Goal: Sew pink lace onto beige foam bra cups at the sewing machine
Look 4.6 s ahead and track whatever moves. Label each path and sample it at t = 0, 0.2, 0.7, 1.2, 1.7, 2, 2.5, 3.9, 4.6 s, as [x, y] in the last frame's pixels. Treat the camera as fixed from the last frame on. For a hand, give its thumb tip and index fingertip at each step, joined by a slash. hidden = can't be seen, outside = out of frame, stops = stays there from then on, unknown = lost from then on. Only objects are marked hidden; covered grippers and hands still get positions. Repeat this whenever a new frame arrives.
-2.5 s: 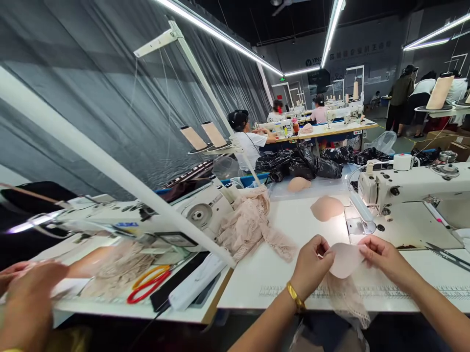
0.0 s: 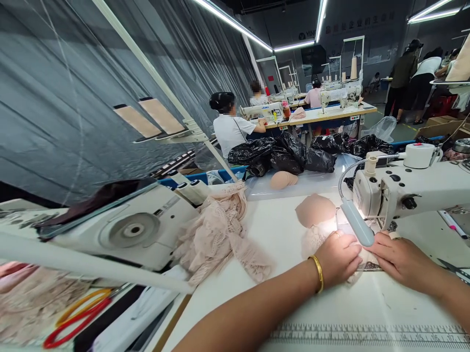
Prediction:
beige foam bra cup with pink lace: [339, 237] [354, 247] [357, 250] [349, 245] [346, 302] [355, 303] [352, 306] [360, 271] [359, 265]
left hand: [361, 258]/[358, 256] [359, 252]/[358, 251] [356, 244]/[354, 245] [341, 243]/[349, 240] [328, 285]/[331, 269] [321, 280]/[345, 273] [330, 283]/[337, 276] [354, 282]/[354, 282] [351, 271]/[348, 274]
right hand: [377, 254]/[368, 258] [378, 250]/[372, 256] [377, 247]/[375, 256] [366, 250]/[360, 243] [366, 322]/[362, 280] [374, 321]/[373, 274] [374, 333]/[370, 288] [382, 245]/[371, 251] [383, 247]/[370, 251]

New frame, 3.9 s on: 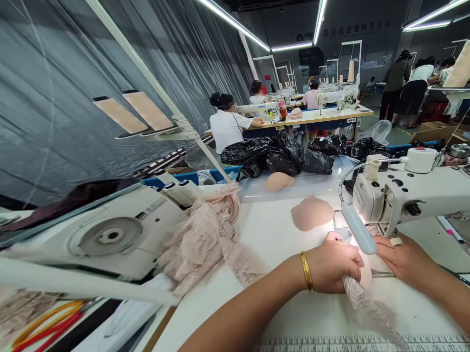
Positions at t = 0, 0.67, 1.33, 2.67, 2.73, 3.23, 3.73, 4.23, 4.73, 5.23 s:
beige foam bra cup with pink lace: [360, 278] [357, 272] [355, 263] [362, 255] [362, 255] [364, 256] [363, 256] [354, 250] [362, 254] [362, 254]
left hand: [353, 289]/[354, 290] [351, 278]/[347, 281] [340, 254]/[341, 260] [357, 248]/[356, 254] [357, 246]/[356, 253] [355, 245]/[351, 255] unknown

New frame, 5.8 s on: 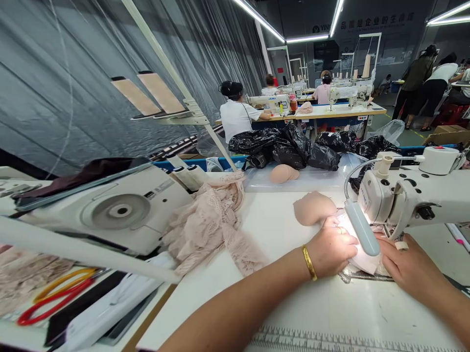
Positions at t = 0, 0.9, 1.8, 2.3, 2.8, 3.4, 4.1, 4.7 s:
beige foam bra cup with pink lace: [363, 255] [358, 250] [351, 226] [345, 218] stops
pink lace piece: [245, 252] [245, 252] [245, 252] [242, 268] [295, 309] [330, 332] [329, 306] [338, 323]
beige foam bra cup: [314, 208] [314, 208] [314, 208] [314, 208] [314, 208] [314, 208] [320, 208] [334, 280]
left hand: [344, 254]/[349, 256] [349, 255]/[348, 258] [347, 241]/[350, 245] [290, 311]/[303, 291] [283, 300]/[293, 299] [324, 305]/[319, 294] [312, 218]/[316, 206] [318, 272]/[319, 257]
right hand: [387, 251]/[367, 239] [386, 257]/[374, 259] [379, 255]/[371, 259] unknown

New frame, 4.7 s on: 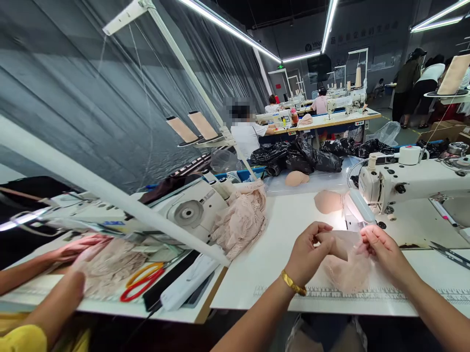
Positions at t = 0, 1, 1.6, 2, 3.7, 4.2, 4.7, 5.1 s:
pink lace piece: [348, 270] [341, 229] [332, 229] [331, 228] [344, 246] [352, 260] [356, 258] [358, 256]
beige foam bra cup: [343, 245] [348, 234] [347, 226] [346, 225] [346, 251] [350, 259] [356, 258] [359, 255]
left hand: [331, 238]/[331, 231] [348, 253]/[345, 254] [353, 238]/[353, 243] [361, 240]/[355, 242] [344, 250]/[349, 247] [341, 254]/[345, 239] [340, 240]/[343, 237] [349, 236]/[352, 234]
right hand: [365, 230]/[358, 238] [365, 240]/[361, 250] [376, 236]/[366, 240] [376, 237]/[370, 243] [356, 261]/[353, 246] unknown

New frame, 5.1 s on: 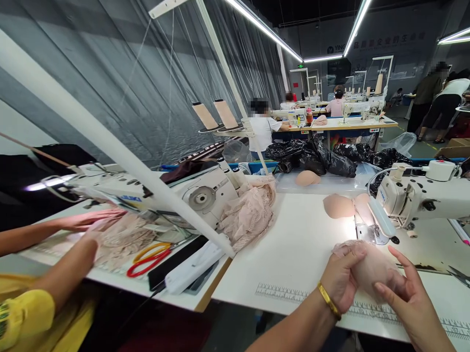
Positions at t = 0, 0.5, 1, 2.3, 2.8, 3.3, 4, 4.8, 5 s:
pink lace piece: [371, 270] [384, 287] [393, 286] [381, 271] [379, 258] [379, 257] [372, 246] [379, 250] [376, 249]
beige foam bra cup: [372, 269] [378, 267] [384, 265] [375, 254] [372, 247] [372, 246] [372, 246] [377, 248] [375, 247]
left hand: [366, 247]/[367, 245] [361, 271]/[365, 280] [371, 271]/[379, 276] [354, 250]/[357, 255] [357, 242]/[369, 244] [357, 245]/[369, 245] [369, 276]/[367, 250] [362, 245]/[372, 251] [361, 242]/[367, 247]
right hand: [379, 282]/[387, 249] [390, 246]/[380, 255] [391, 245]/[379, 248] [394, 249]/[387, 257] [399, 240]/[389, 240] [398, 247]/[385, 241] [387, 250]/[380, 250] [390, 243]/[376, 242] [390, 243]/[377, 239]

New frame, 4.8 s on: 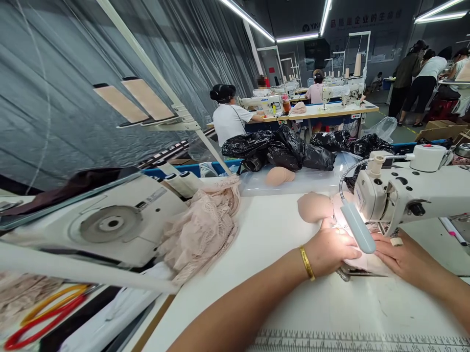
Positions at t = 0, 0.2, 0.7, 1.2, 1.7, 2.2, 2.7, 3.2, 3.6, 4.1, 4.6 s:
beige foam bra cup with pink lace: [337, 203] [337, 203] [337, 203] [337, 203] [337, 203] [337, 203] [337, 203] [337, 203] [337, 203] [331, 190] [331, 203]
pink lace piece: [363, 256] [361, 255] [359, 253] [359, 254] [360, 255] [360, 254] [357, 247] [352, 238] [348, 225] [338, 215] [322, 229]
beige foam bra cup: [362, 254] [360, 253] [357, 251] [357, 252] [358, 253] [359, 251] [354, 242] [350, 234] [345, 221] [338, 215] [325, 229]
left hand: [344, 254]/[356, 258] [343, 250]/[351, 255] [342, 249]/[346, 252] [344, 248]/[344, 253] [345, 251]/[346, 255] [343, 249]/[349, 251] [344, 255]/[342, 260] [355, 261]/[347, 264] [354, 245]/[349, 247] [327, 175]/[324, 180] [351, 256]/[346, 262]
right hand: [375, 250]/[360, 248] [376, 248]/[362, 244] [376, 248]/[363, 245] [383, 243]/[375, 237] [382, 243]/[375, 239] [381, 244]/[377, 242] [377, 263]/[369, 266] [375, 259]/[368, 264] [377, 251]/[366, 250] [376, 248]/[366, 245] [374, 245]/[370, 250]

